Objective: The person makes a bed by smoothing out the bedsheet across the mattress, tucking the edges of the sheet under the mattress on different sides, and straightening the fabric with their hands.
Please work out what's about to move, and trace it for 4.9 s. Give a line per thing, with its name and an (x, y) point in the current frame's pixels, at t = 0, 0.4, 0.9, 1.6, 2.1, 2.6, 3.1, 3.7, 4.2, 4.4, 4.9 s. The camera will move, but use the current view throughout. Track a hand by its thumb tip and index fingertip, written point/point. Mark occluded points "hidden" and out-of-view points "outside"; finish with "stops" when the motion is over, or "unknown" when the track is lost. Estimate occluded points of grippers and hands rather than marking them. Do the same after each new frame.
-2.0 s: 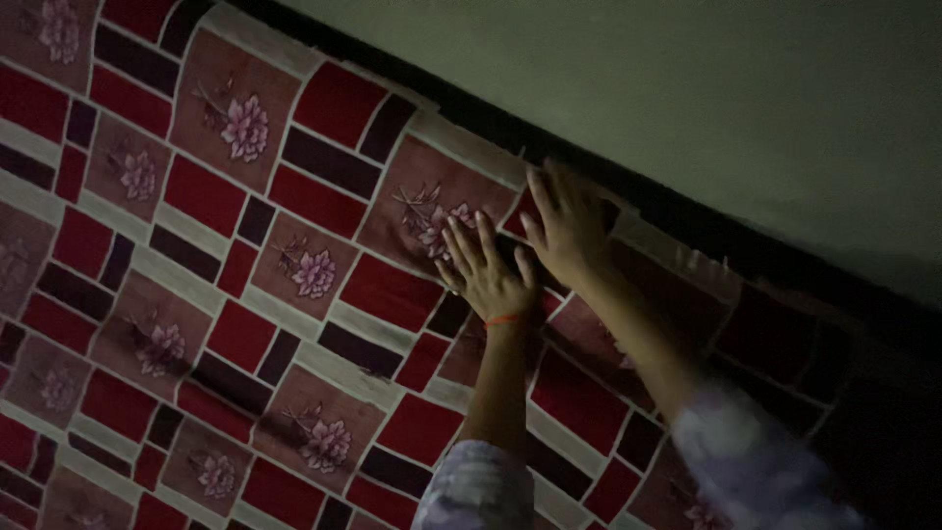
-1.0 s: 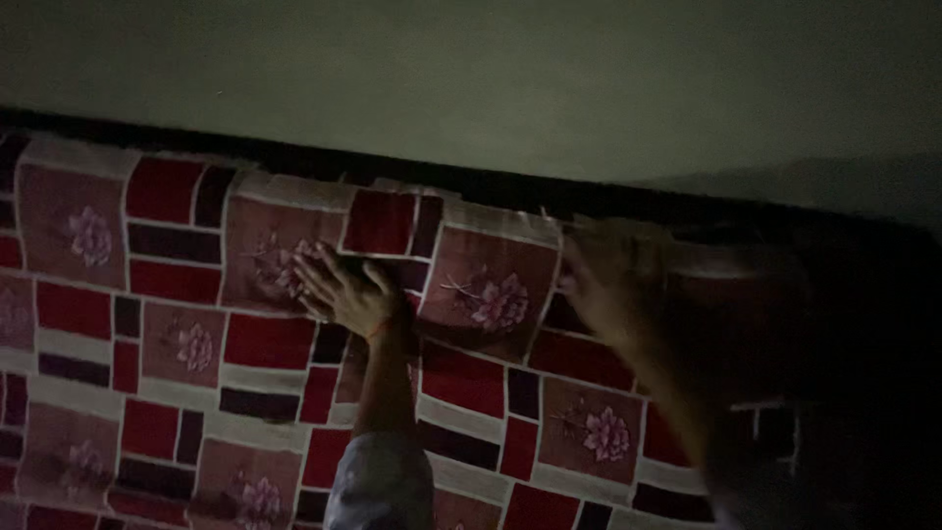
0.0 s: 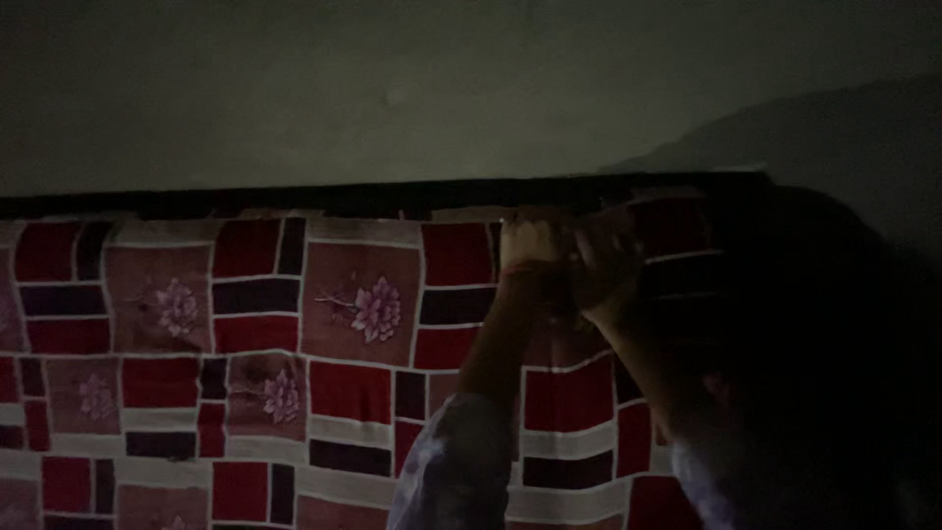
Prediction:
red floral patchwork bedsheet: (361, 383) (358, 382) (351, 394) (332, 377) (342, 367) (349, 381) (347, 384) (351, 397) (344, 413) (348, 387) (339, 391)
left hand: (557, 241)/(545, 247) (551, 219)/(549, 211) (551, 212)/(538, 203) (536, 220)/(521, 219) (528, 213)/(512, 226) (543, 329)/(508, 281) (536, 347)/(483, 314) (582, 346)/(539, 310) (561, 338)/(516, 308) (555, 330)/(511, 302) (555, 326)/(510, 296)
right hand: (575, 254)/(580, 227) (624, 197)/(646, 210) (618, 190)/(624, 186) (637, 203)/(642, 201) (613, 295)/(641, 254) (624, 285)/(652, 247) (639, 289)/(668, 248) (641, 273)/(660, 236) (631, 318)/(657, 280) (578, 376)/(592, 343) (603, 356)/(621, 328)

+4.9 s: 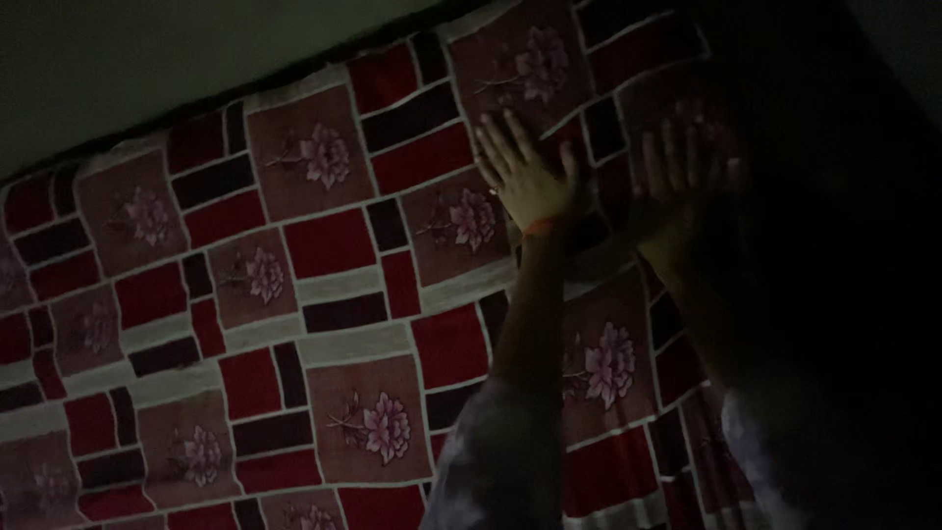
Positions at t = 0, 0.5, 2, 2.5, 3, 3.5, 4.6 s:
red floral patchwork bedsheet: (368, 302) (356, 318) outside stops
left hand: (562, 143)/(501, 114) (627, 287)/(611, 241) (388, 418)/(342, 382) (231, 486)/(177, 467) (92, 484)/(33, 475) outside outside
right hand: (633, 180)/(646, 138) (724, 163)/(742, 124) (529, 290)/(550, 237) (181, 435)/(145, 384) (96, 431)/(55, 392) outside outside

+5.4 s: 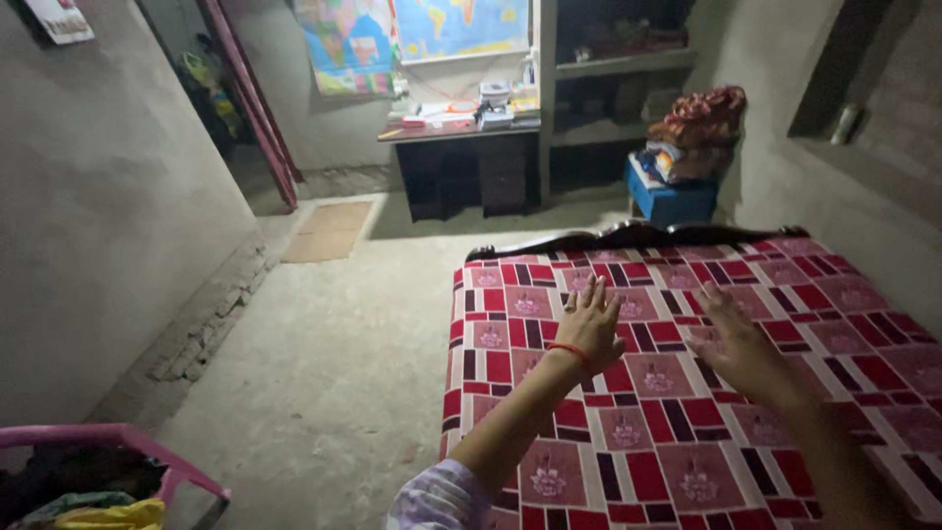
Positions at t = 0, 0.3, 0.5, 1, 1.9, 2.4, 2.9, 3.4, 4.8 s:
left hand: (624, 342)/(618, 293) (635, 318)/(626, 267) (631, 304)/(623, 255) (629, 308)/(622, 261) (660, 293)/(669, 240) (657, 286)/(667, 235) (672, 283)/(679, 236) (683, 295)/(684, 249) (693, 315)/(699, 264)
right hand: (688, 340)/(703, 285) (675, 308)/(685, 253) (672, 293)/(685, 238) (676, 284)/(692, 228) (703, 295)/(741, 247) (706, 295)/(745, 248) (711, 292)/(743, 247) (707, 317)/(737, 271) (746, 340)/(788, 292)

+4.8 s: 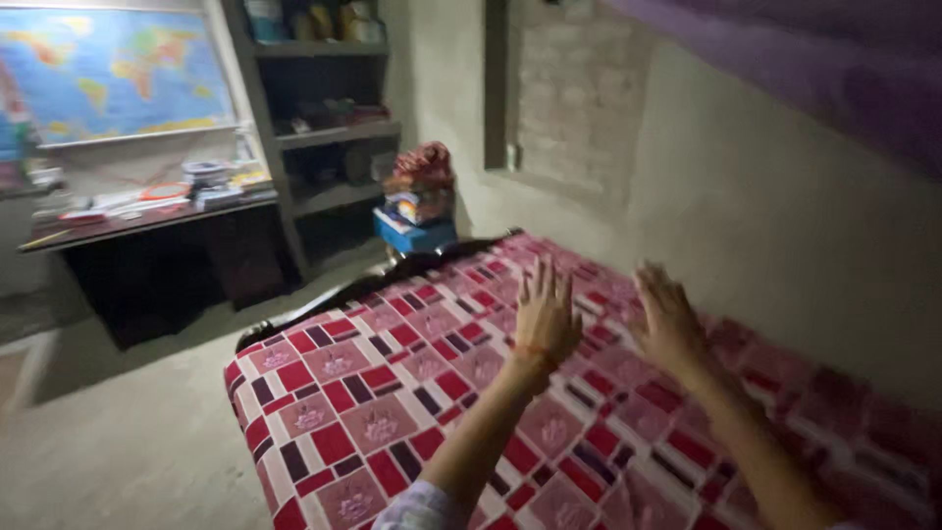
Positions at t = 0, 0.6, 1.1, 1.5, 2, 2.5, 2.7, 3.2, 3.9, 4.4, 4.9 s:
red floral patchwork bedsheet: (559, 405) (559, 405) (559, 405) (559, 405) (559, 405) (559, 405) (559, 405) (559, 405) outside outside outside
left hand: (577, 314)/(564, 269) (557, 369)/(553, 318) (505, 427)/(487, 360) (528, 460)/(518, 391) (555, 519)/(551, 447) outside outside outside outside outside outside
right hand: (622, 318)/(634, 270) (618, 383)/(635, 330) (652, 448)/(673, 383) (660, 503)/(689, 439) outside/(666, 495) outside outside outside outside outside outside

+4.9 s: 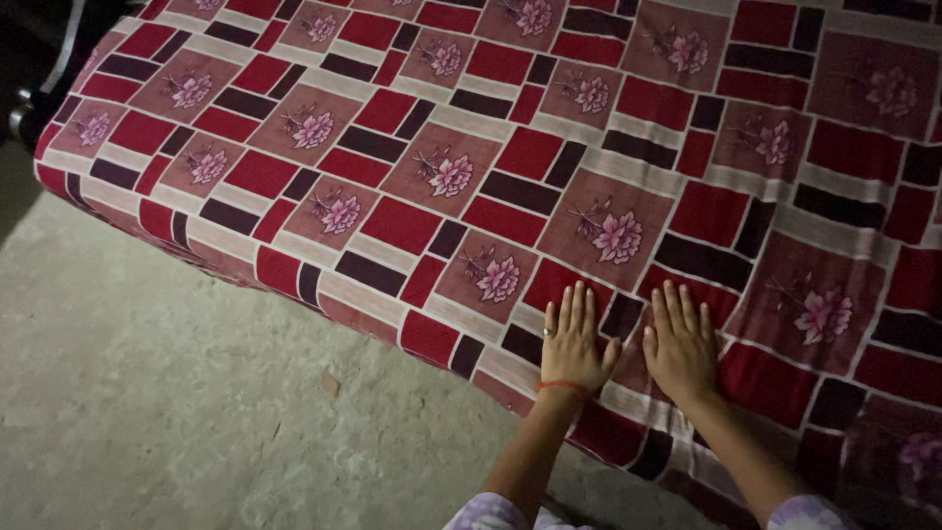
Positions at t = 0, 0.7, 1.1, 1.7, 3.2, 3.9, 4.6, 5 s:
red floral patchwork bedsheet: (559, 169) (546, 212) (569, 222) (568, 221) (524, 193) (503, 183) (567, 187) (603, 195)
left hand: (618, 339)/(584, 288) (608, 385)/(578, 337) (604, 387)/(575, 338) (613, 384)/(582, 334) (556, 317)/(524, 279) (559, 319)/(526, 283) (566, 360)/(543, 321) (644, 342)/(615, 288)
right hand: (646, 328)/(657, 289) (622, 378)/(636, 336) (621, 379)/(635, 337) (628, 375)/(641, 331) (583, 344)/(583, 302) (584, 343)/(583, 304) (570, 394)/(574, 351) (657, 336)/(663, 296)

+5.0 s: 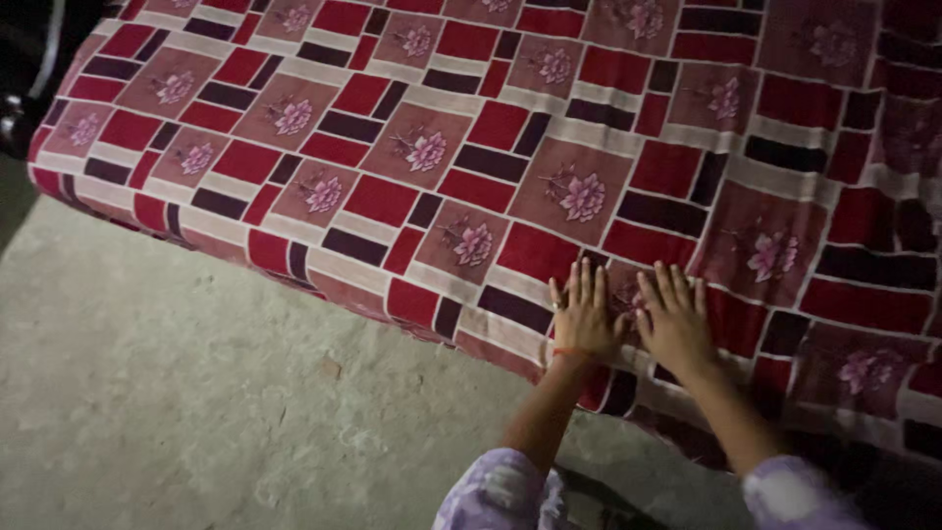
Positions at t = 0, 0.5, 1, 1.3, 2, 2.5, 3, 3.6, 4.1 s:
red floral patchwork bedsheet: (537, 169) (548, 177) (557, 187) (566, 182) (587, 186) (614, 198) (633, 205) (675, 223) (706, 228)
left hand: (626, 317)/(595, 266) (628, 338)/(605, 293) (631, 375)/(613, 331) (648, 367)/(630, 326) (702, 380)/(687, 337) (702, 391)/(691, 350) (708, 378)/(692, 338) (804, 407)/(775, 359) (868, 392)/(851, 344)
right hand: (638, 310)/(643, 271) (643, 331)/(651, 292) (637, 373)/(645, 337) (659, 360)/(661, 327) (709, 372)/(721, 335) (707, 385)/(718, 347) (720, 374)/(726, 337) (813, 392)/(831, 354) (870, 348)/(897, 313)

